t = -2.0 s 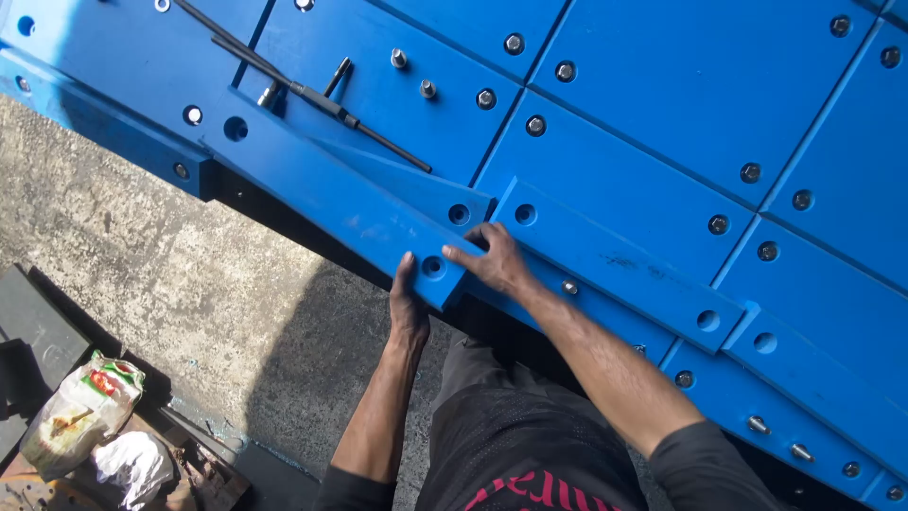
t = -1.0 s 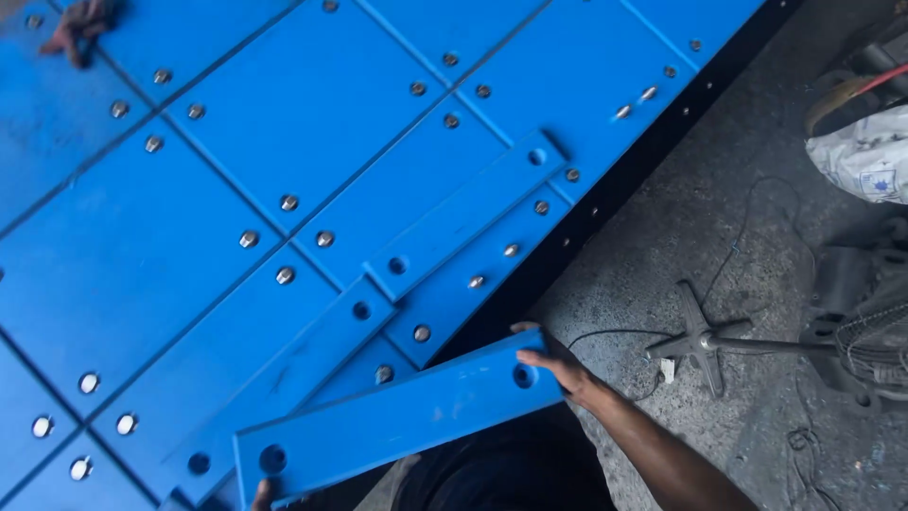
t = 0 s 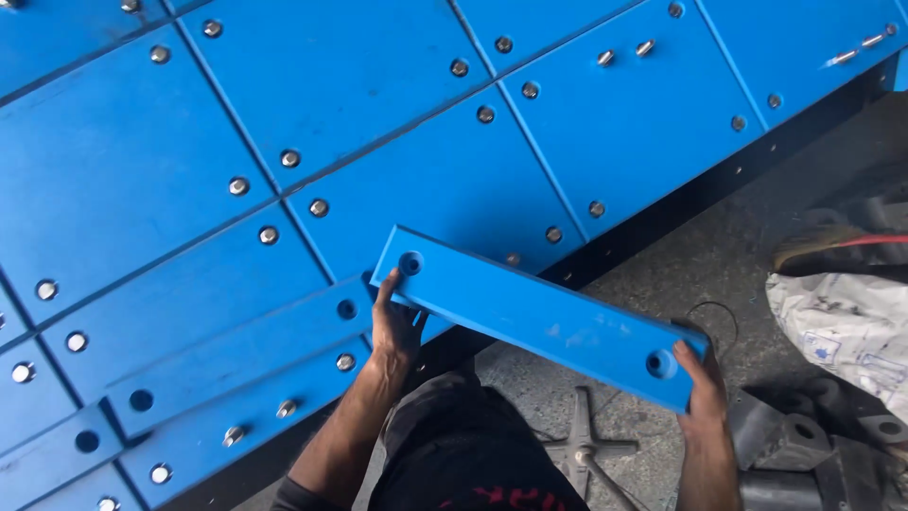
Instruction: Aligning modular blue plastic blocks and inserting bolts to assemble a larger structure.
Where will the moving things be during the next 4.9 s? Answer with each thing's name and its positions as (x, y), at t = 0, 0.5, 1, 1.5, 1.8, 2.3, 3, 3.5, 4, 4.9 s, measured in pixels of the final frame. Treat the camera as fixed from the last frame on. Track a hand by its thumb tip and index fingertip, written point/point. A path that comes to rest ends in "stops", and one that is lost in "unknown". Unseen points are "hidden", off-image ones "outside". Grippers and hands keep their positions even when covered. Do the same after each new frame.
blue plastic block with two holes: (536, 315) (462, 234) (413, 268) (411, 261) (400, 271) (462, 255) (555, 215) (558, 214) (637, 155) (659, 247)
blue plastic block with two holes: (525, 329) (505, 194) hidden hidden hidden hidden hidden hidden (620, 177) (620, 177)
left hand: (392, 274)/(403, 272) (344, 275)/(371, 285) (349, 317)/(332, 332) (424, 298)/(393, 228) (414, 310)/(387, 234) (481, 291)/(446, 220) (557, 250)/(534, 187) (576, 238)/(548, 177) (645, 200)/(603, 136) (601, 352)/(553, 296)
right hand: (683, 348)/(680, 327) (579, 180)/(574, 169) (507, 201)/(512, 185) (505, 233)/(516, 190) (490, 231)/(513, 199) (559, 186)/(558, 170) (630, 163)/(638, 140) (636, 145)/(651, 117) (709, 178)/(717, 163) (704, 227)/(673, 226)

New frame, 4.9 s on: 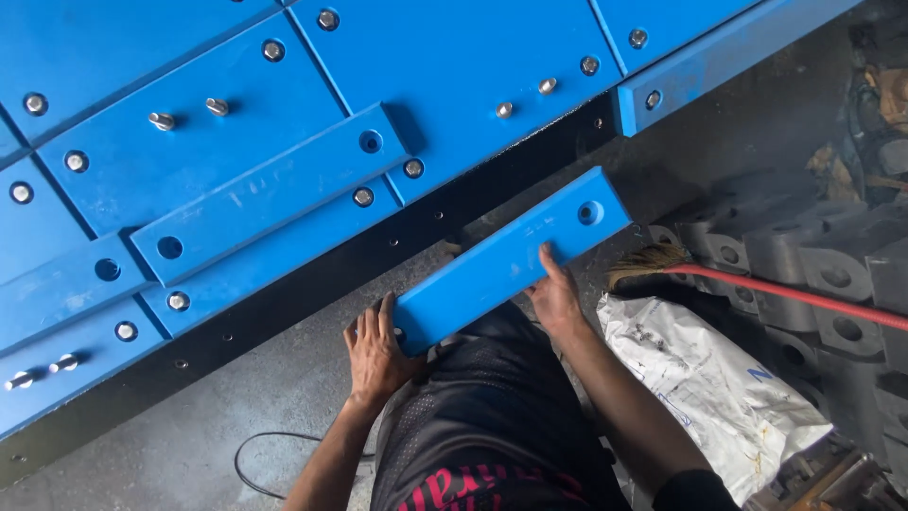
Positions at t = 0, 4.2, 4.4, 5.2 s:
blue plastic block with two holes: (504, 265) (505, 295) (522, 276) (465, 328)
left hand: (429, 360)/(390, 297) (467, 325)/(434, 316) (462, 320)/(429, 312) (496, 336)/(456, 336)

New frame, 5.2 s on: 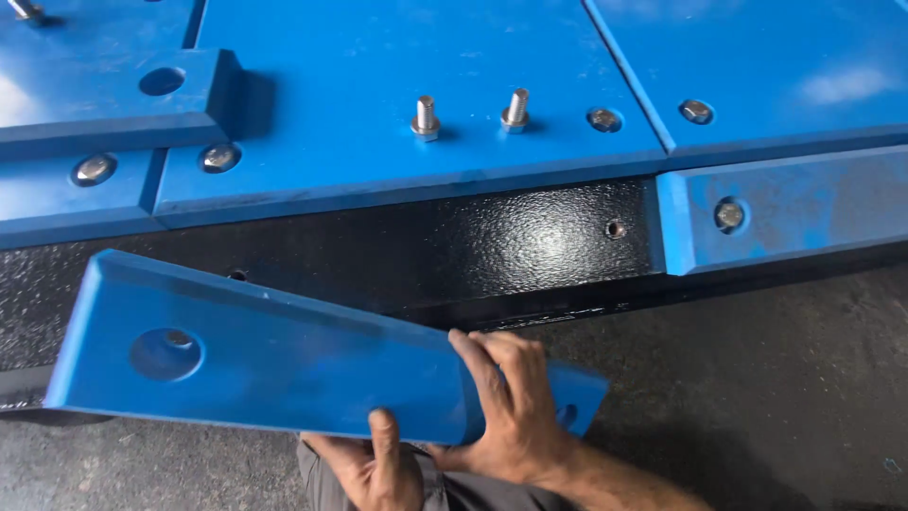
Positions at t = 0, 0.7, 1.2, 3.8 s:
blue plastic block with two holes: (312, 362) (405, 299) (447, 277) (493, 233)
left hand: (374, 409)/(301, 388) (494, 303)/(506, 220) (348, 341)/(342, 247) unknown
right hand: (428, 437)/(456, 337) (474, 341)/(514, 248) (523, 339)/(565, 224) (636, 288)/(685, 188)

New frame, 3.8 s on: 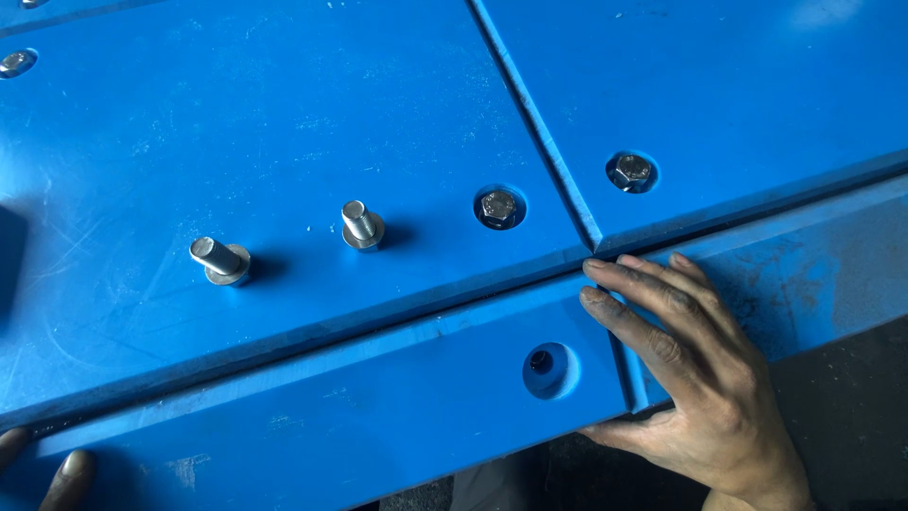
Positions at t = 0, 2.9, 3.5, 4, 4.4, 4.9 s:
blue plastic block with two holes: (319, 419) (270, 429) (262, 422) (268, 425) (253, 433) (255, 431)
steel hex bolt with washer: (362, 226) (362, 226) (528, 361) (548, 344) (539, 349) (548, 339)
right hand: (556, 430)/(592, 300) (410, 311)/(401, 236) (529, 407)/(497, 374) (552, 393)/(529, 358) (545, 416)/(534, 371) (538, 396)/(561, 356)

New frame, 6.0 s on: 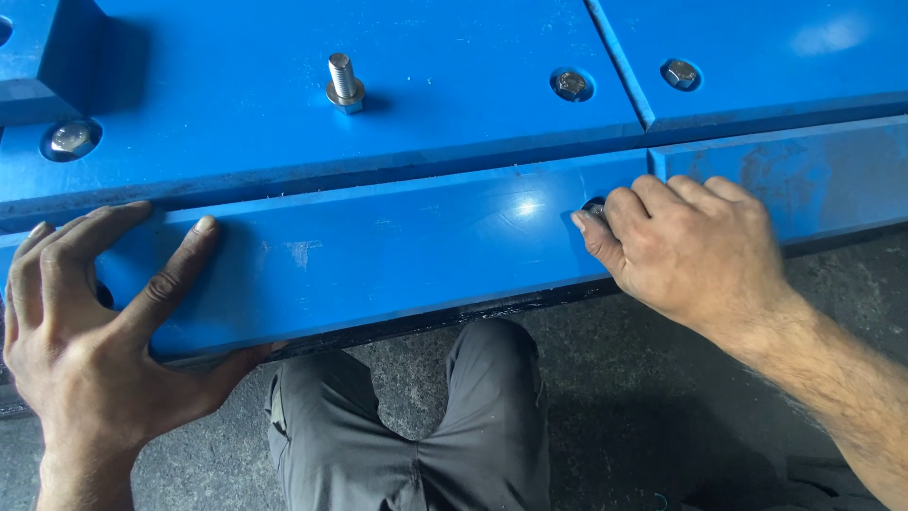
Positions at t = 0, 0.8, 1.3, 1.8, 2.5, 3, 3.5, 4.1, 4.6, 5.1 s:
blue plastic block with two holes: (355, 255) (353, 263) (355, 262) (359, 268) (338, 265) (335, 264) (333, 262) (354, 274) (304, 307) (291, 272)
steel hex bolt with washer: (596, 213) (591, 226) (591, 222) (595, 234) (580, 228) stops
steel hex bolt with washer: (343, 82) (343, 82) (343, 82) (343, 82) (343, 82) (343, 82) (343, 82) (343, 82) (385, 108) (391, 114)
left hand: (264, 355)/(210, 237) (267, 359)/(219, 247) (271, 360)/(213, 247) (264, 364)/(209, 250) (247, 361)/(193, 262) (241, 372)/(191, 264) (243, 361)/(185, 250) (154, 396)/(17, 309) (135, 379)/(50, 332) (173, 344)/(136, 309)
right hand: (590, 234)/(641, 229) (582, 235)/(619, 209) (588, 229)/(628, 219) (594, 250)/(627, 215) (661, 289)/(664, 150) (667, 280)/(666, 142) (664, 275)/(667, 139) (571, 300)/(583, 177) (452, 129)/(462, 65) (474, 131)/(471, 107)

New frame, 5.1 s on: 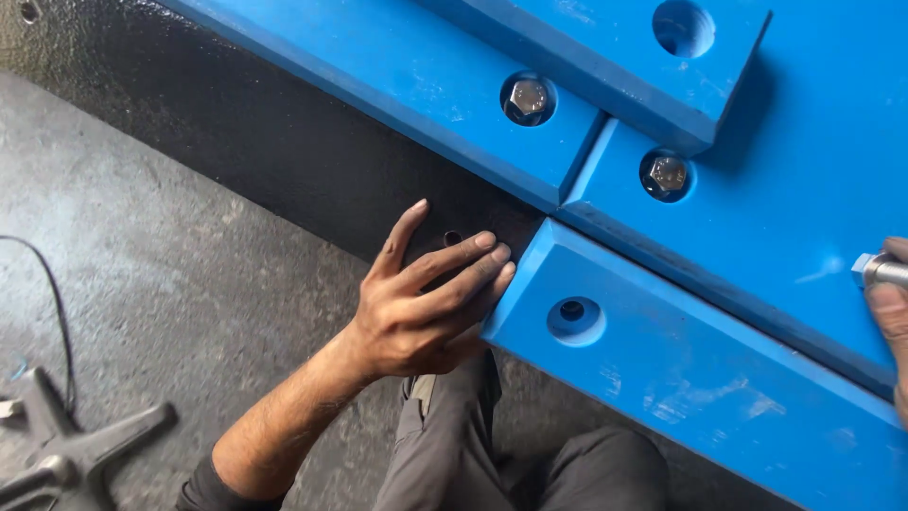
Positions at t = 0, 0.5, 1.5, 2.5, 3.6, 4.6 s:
blue plastic block with two holes: (709, 383) (889, 323) outside outside outside outside
steel hex bolt with washer: (880, 268) outside (575, 448) (538, 439) outside outside
left hand: (502, 317)/(512, 280) (558, 251)/(580, 188) (584, 239)/(592, 160) (659, 237)/(710, 132) (647, 227)/(691, 123) (679, 213)/(708, 132)
right hand: (878, 299)/(877, 260) (816, 313)/(791, 274) (555, 446)/(568, 441) (528, 443)/(535, 435) (791, 157)/(871, 150) (825, 150)/(871, 164)

